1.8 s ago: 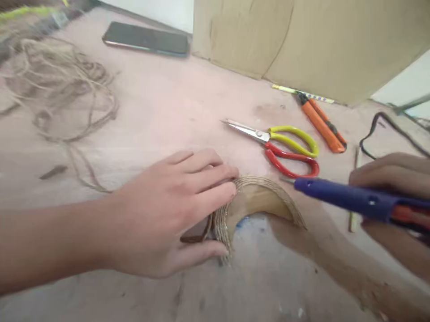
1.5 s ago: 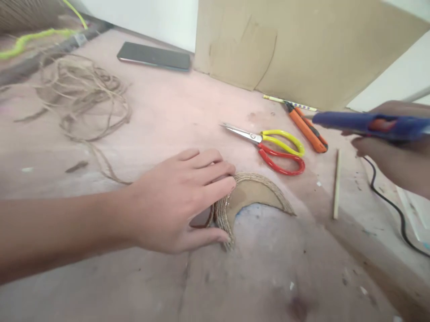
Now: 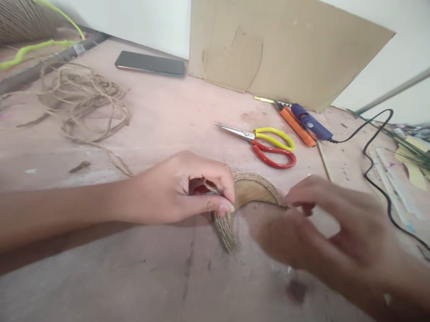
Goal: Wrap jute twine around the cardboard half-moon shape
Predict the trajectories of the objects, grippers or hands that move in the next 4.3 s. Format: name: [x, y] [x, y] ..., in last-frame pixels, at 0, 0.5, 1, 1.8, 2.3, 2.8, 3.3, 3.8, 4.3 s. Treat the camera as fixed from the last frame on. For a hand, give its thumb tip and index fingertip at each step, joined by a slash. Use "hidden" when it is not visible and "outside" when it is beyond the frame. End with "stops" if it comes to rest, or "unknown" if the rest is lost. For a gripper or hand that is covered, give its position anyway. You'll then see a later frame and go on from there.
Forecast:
twine-edged cardboard crescent: [242, 191] [240, 190] [237, 189] [239, 183] [238, 185] [237, 186] [231, 190] [228, 196] [229, 198]
jute twine strand: [216, 192] [224, 190] [218, 188] [218, 196] [220, 195] [221, 196] [219, 198] [218, 209] [218, 208]
left hand: [233, 207]/[224, 213] [232, 193]/[229, 197] [230, 195]/[226, 199] [232, 194]/[221, 200] [231, 191]/[217, 196] [231, 189]/[215, 195] [232, 195]/[219, 198] [226, 203]/[217, 211] [225, 201]/[222, 212]
right hand: [291, 208]/[292, 206] [244, 239]/[243, 248] [221, 256]/[244, 243] [254, 232]/[261, 228] [253, 230]/[259, 225] [248, 255]/[256, 230] [263, 228]/[271, 240] [261, 230]/[256, 231] [260, 226]/[253, 230]

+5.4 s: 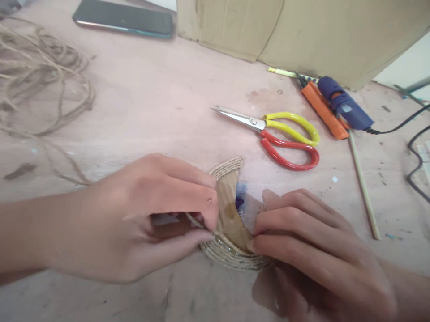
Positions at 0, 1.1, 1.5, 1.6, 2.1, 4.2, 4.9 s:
twine-edged cardboard crescent: [224, 224] [223, 229] [224, 230] [224, 231] [223, 236] stops
left hand: [218, 226]/[209, 243] [212, 228]/[201, 249] [213, 227]/[201, 248] [213, 225]/[203, 248] [214, 225]/[201, 248] [214, 225]/[212, 248] [212, 229]/[209, 251]
right hand: [275, 254]/[253, 255] [266, 259]/[251, 261] [272, 257]/[252, 265] [273, 258]/[252, 266] [276, 256]/[251, 267] [270, 270]/[237, 267] [260, 265]/[260, 270]

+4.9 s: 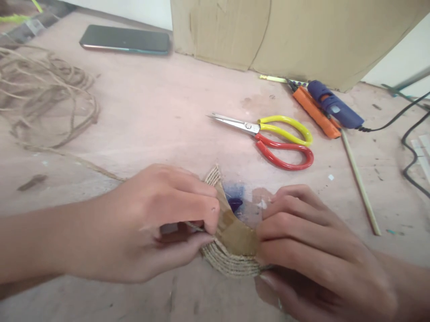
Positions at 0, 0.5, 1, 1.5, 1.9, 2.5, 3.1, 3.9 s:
jute twine strand: [208, 233] [209, 234] [216, 224] [226, 226] stops
left hand: [212, 230]/[210, 251] [215, 223]/[218, 244] [217, 213]/[213, 233] [229, 239]/[243, 208] [229, 259]/[239, 220] [231, 255]/[251, 214] [228, 258]/[250, 218] [228, 257]/[243, 215]
right hand: [262, 265]/[261, 269] [265, 259]/[253, 268] [274, 245]/[257, 241] [276, 274]/[258, 290] [266, 262]/[237, 246] [252, 272]/[232, 252] [259, 271]/[238, 251] [251, 274]/[230, 257]

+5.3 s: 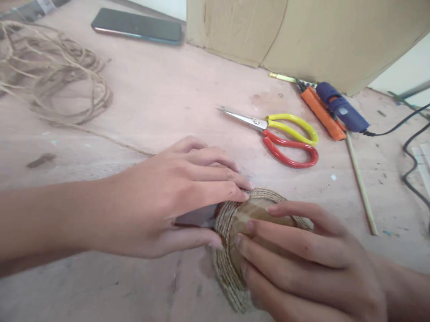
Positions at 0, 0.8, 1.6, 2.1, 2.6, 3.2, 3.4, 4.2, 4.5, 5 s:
left hand: [233, 246]/[247, 208] [233, 248]/[247, 206] [229, 248]/[245, 205] [229, 249]/[245, 205] [245, 265]/[239, 210] [244, 259]/[255, 198] [246, 262]/[253, 197] [244, 253]/[252, 198] [241, 258]/[252, 199] [243, 261]/[254, 200]

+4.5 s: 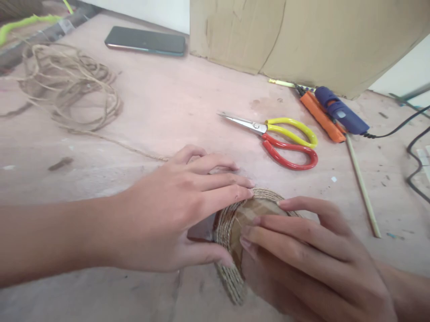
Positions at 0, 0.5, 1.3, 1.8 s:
right hand: [270, 262]/[248, 260] [264, 258]/[240, 248] [256, 239]/[232, 240] [260, 227]/[248, 237]

